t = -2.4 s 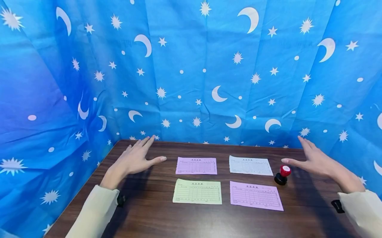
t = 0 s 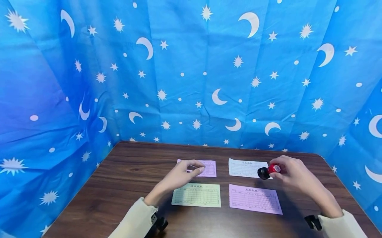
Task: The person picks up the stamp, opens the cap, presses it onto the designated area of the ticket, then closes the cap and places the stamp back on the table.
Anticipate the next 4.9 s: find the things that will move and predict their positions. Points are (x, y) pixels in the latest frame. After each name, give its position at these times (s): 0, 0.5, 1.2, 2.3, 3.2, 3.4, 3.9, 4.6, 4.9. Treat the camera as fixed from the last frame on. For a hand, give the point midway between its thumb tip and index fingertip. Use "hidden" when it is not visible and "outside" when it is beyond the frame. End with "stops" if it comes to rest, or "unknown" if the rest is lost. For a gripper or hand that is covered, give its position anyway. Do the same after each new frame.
red-handled stamp: (269, 171) (247, 173) (235, 178) (235, 179) (235, 181) (235, 182) (240, 183) (265, 178) (282, 173)
round black stamp cap: (261, 174) (236, 174) (223, 177) (224, 177) (224, 180) (224, 181) (226, 183) (236, 178) (242, 174)
left hand: (196, 166) (204, 169) (215, 173) (218, 177) (218, 181) (218, 181) (221, 183) (230, 179) (237, 175)
right hand: (259, 169) (242, 171) (230, 176) (231, 177) (231, 180) (232, 181) (236, 181) (263, 177) (280, 172)

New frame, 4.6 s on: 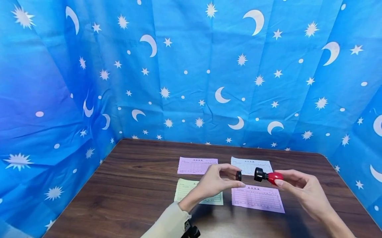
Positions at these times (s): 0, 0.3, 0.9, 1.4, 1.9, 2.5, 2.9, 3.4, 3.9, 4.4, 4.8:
red-handled stamp: (268, 177) (285, 172) (310, 166) (320, 160) (319, 159) (322, 158) (324, 156) (324, 157) (323, 157) (317, 156) (306, 154)
round black stamp cap: (239, 177) (245, 172) (256, 172) (269, 175) (276, 177) (288, 184) (290, 185) (291, 185) (289, 185) stops
left hand: (233, 177) (240, 173) (252, 172) (264, 175) (270, 178) (282, 184) (283, 187) (283, 186) (283, 184) (276, 179) (260, 172)
right hand: (265, 175) (283, 171) (304, 166) (314, 159) (315, 160) (320, 158) (321, 156) (320, 157) (318, 156) (313, 155) (301, 153)

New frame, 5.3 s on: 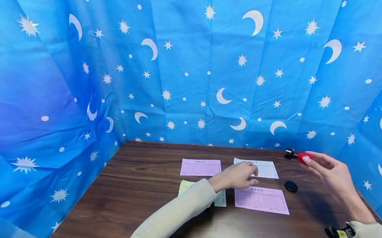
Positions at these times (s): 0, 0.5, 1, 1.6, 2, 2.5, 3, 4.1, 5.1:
red-handled stamp: (297, 156) (287, 158) (274, 157) (255, 160) (246, 161) (232, 161) (224, 162) (215, 162) (214, 166)
left hand: (247, 178) (225, 175) (201, 166) (186, 167) (182, 166) stops
right hand: (293, 155) (282, 155) (269, 153) (250, 154) (241, 154) (226, 154) (216, 155) (205, 156) (204, 160)

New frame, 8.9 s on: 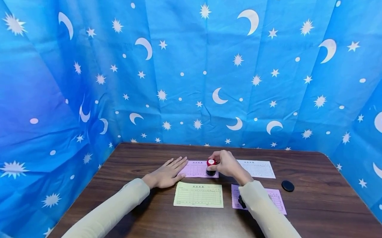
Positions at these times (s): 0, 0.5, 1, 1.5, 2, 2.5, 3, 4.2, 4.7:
red-handled stamp: (211, 167) (211, 167) (211, 167) (214, 162) (223, 160) (240, 158) (253, 158) (279, 178) (282, 183)
right hand: (199, 163) (200, 164) (200, 162) (203, 157) (212, 154) (230, 152) (243, 152) (268, 171) (270, 176)

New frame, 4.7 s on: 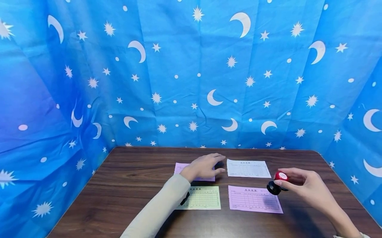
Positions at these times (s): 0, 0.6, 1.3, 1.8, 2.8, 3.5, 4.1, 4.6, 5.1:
red-handled stamp: (278, 182) (280, 184) (281, 183) (276, 177) (268, 161) (265, 165) stops
left hand: (216, 162) (227, 163) (229, 166) (228, 166) unknown
right hand: (266, 176) (269, 176) (269, 175) (265, 170) (257, 155) (254, 159) stops

